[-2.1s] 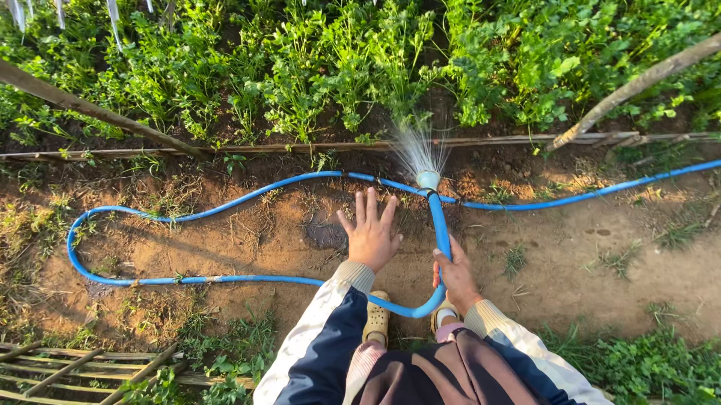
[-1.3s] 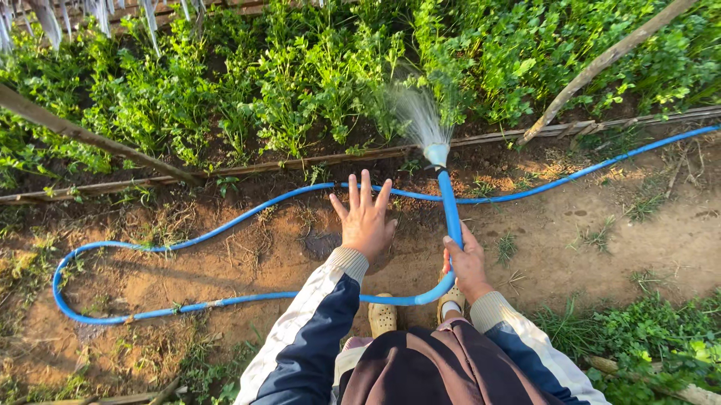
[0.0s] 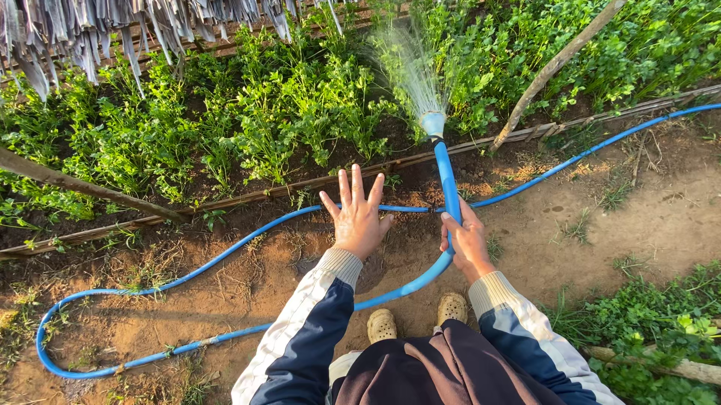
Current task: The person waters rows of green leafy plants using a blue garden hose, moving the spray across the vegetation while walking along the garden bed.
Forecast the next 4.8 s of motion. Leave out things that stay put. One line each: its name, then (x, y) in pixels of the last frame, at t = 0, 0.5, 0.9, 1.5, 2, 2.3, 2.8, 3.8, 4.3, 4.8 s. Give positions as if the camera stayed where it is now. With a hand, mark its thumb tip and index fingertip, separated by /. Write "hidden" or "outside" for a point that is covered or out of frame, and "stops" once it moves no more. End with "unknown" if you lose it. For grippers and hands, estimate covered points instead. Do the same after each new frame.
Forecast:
blue garden hose with spray nozzle: (448, 180) (455, 175) (458, 197) (455, 195) (446, 203) (454, 200) (469, 199) (538, 180) (493, 174) (498, 156)
left hand: (392, 219)/(380, 175) (393, 214)/(385, 169) (397, 215)/(389, 169) (403, 213)/(393, 165) (404, 216)/(395, 167) (407, 216)/(398, 168) (414, 215)/(408, 165) (440, 210)/(433, 161) (443, 209)/(434, 159) (444, 196)/(431, 143)
right hand: (443, 215)/(450, 192) (448, 208)/(455, 186) (451, 221)/(455, 208) (445, 221)/(455, 205) (441, 229)/(451, 211) (446, 228)/(458, 211) (460, 226)/(473, 210) (534, 210)/(539, 189) (489, 202)/(493, 186) (490, 190)/(499, 167)

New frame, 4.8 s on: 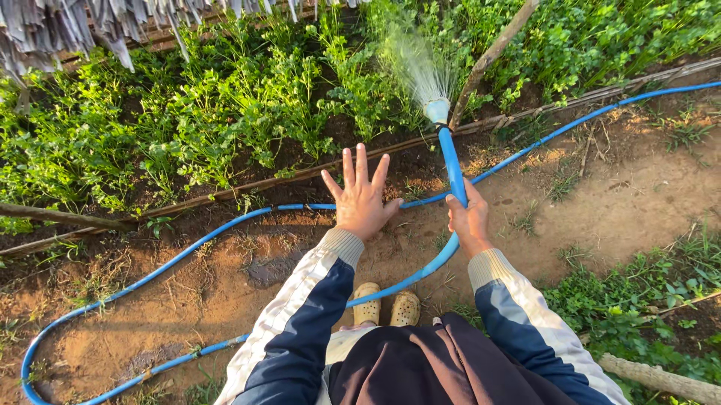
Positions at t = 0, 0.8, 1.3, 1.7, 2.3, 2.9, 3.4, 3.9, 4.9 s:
blue garden hose with spray nozzle: (453, 164) (465, 159) (460, 147) (463, 141) (470, 141) (463, 140) (468, 148) (466, 161) (464, 139)
left hand: (401, 206)/(386, 154) (408, 199)/(390, 150) (407, 194)/(387, 145) (409, 194)/(389, 145) (411, 191)/(390, 143) (417, 186)/(398, 138) stops
right hand: (447, 197)/(455, 175) (460, 192)/(466, 171) (454, 181)/(462, 158) (456, 175)/(465, 151) (461, 174)/(474, 151) (458, 172)/(466, 149) (465, 174)/(468, 156) (463, 184)/(468, 171) (461, 172)/(468, 153)

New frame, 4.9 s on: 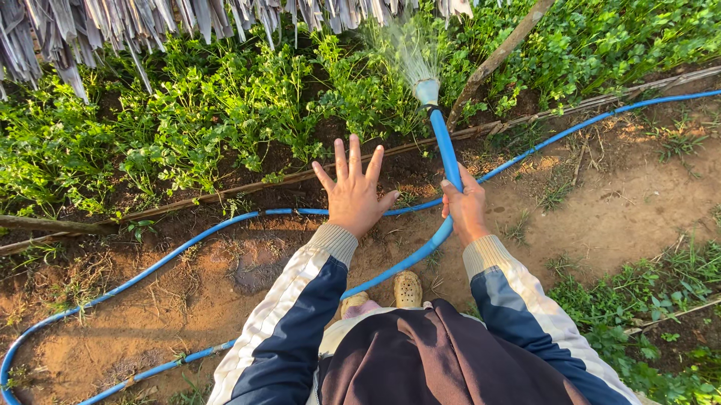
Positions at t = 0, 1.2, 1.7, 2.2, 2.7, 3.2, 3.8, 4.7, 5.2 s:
blue garden hose with spray nozzle: (446, 150) (454, 150) (457, 147) (458, 156) (484, 176) (505, 190) (509, 163) (514, 154) (519, 132)
left hand: (396, 197)/(379, 145) (395, 198)/(378, 146) (395, 196)/(379, 145) (397, 196)/(382, 142) (412, 196)/(402, 143) (446, 201)/(440, 148) (455, 202)/(449, 151) (464, 187)/(455, 133) (483, 172)/(472, 121)
right hand: (443, 183)/(449, 163) (445, 181)/(455, 160) (448, 176)/(456, 157) (447, 182)/(457, 164) (476, 199)/(480, 189) (500, 212)/(504, 202) (508, 187)/(507, 177) (515, 182)/(516, 165) (523, 159)/(518, 143)

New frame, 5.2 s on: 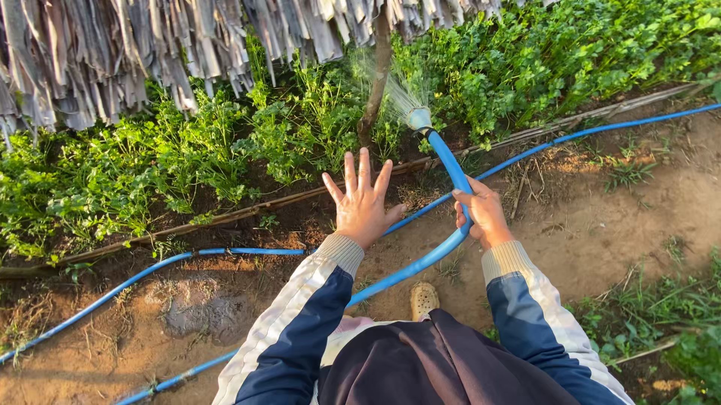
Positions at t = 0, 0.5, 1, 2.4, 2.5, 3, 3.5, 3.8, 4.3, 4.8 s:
blue garden hose with spray nozzle: (452, 165) (456, 141) (438, 142) (367, 193) (371, 200) (425, 199) (476, 199) (486, 192) (477, 175) (458, 153)
left hand: (404, 209)/(389, 160) (409, 205)/(391, 157) (405, 202)/(383, 154) (327, 223)/(305, 180) (328, 224)/(307, 181) (368, 225)/(351, 179) (423, 217)/(408, 167) (436, 212)/(420, 163) (442, 200)/(424, 152) (438, 190)/(415, 143)
right hand: (455, 193)/(455, 176) (460, 170)/(459, 152) (441, 170)/(440, 151) (368, 214)/(369, 207) (371, 218)/(373, 214) (423, 220)/(424, 212) (474, 223)/(478, 209) (485, 216)/(489, 202) (478, 202)/(481, 187) (459, 177)/(459, 162)

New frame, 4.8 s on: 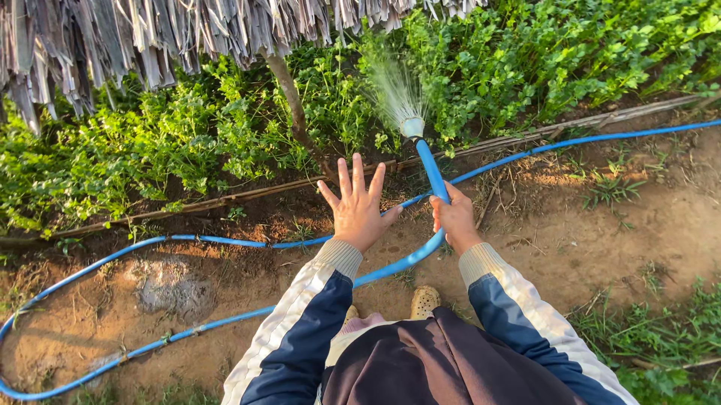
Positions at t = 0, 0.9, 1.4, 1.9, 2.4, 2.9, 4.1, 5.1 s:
blue garden hose with spray nozzle: (433, 172) (438, 146) (450, 139) (454, 137) (452, 146) (449, 168) (476, 153) (475, 147)
left hand: (400, 212)/(380, 162) (396, 204)/(371, 156) (394, 200)/(369, 153) (394, 198)/(370, 151) (395, 198)/(372, 151) (395, 200)/(374, 152) (405, 201)/(386, 152) (409, 202)/(390, 151)
right hand: (430, 198)/(434, 181) (437, 176)/(443, 155) (446, 170)/(456, 146) (449, 169)/(458, 146) (450, 175)/(456, 153) (447, 193)/(448, 179) (467, 185)/(479, 165) (467, 178)/(481, 157)

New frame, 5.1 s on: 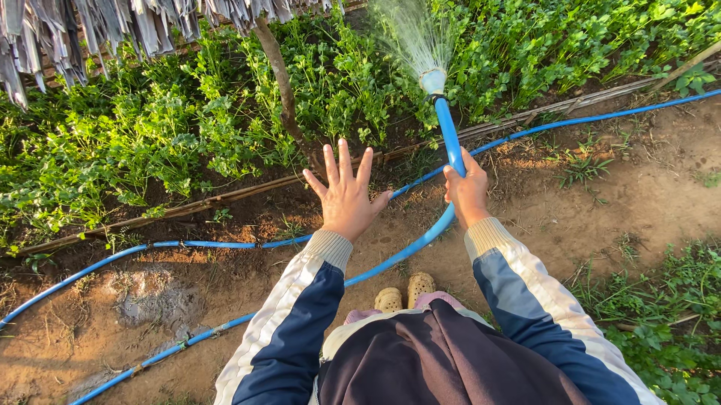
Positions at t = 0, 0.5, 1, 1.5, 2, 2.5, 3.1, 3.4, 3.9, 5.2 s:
blue garden hose with spray nozzle: (451, 137) (446, 134) (444, 148) (442, 175) (448, 189) (441, 192) (471, 187) (459, 194) (463, 181) (481, 156)
left hand: (392, 197)/(368, 147) (393, 197)/(372, 148) (395, 200)/(373, 150) (397, 201)/(376, 151) (398, 203)/(379, 154) (400, 203)/(380, 153) (403, 203)/(386, 153) (403, 203)/(388, 152) (407, 203)/(391, 150) (427, 197)/(408, 145)
right hand: (445, 169)/(457, 147) (442, 165)/(454, 143) (440, 178)/(450, 157) (437, 201)/(442, 186) (442, 213)/(450, 199) (437, 216)/(445, 202) (458, 212)/(467, 199) (450, 218)/(460, 205) (453, 209)/(465, 194) (472, 187)/(484, 166)

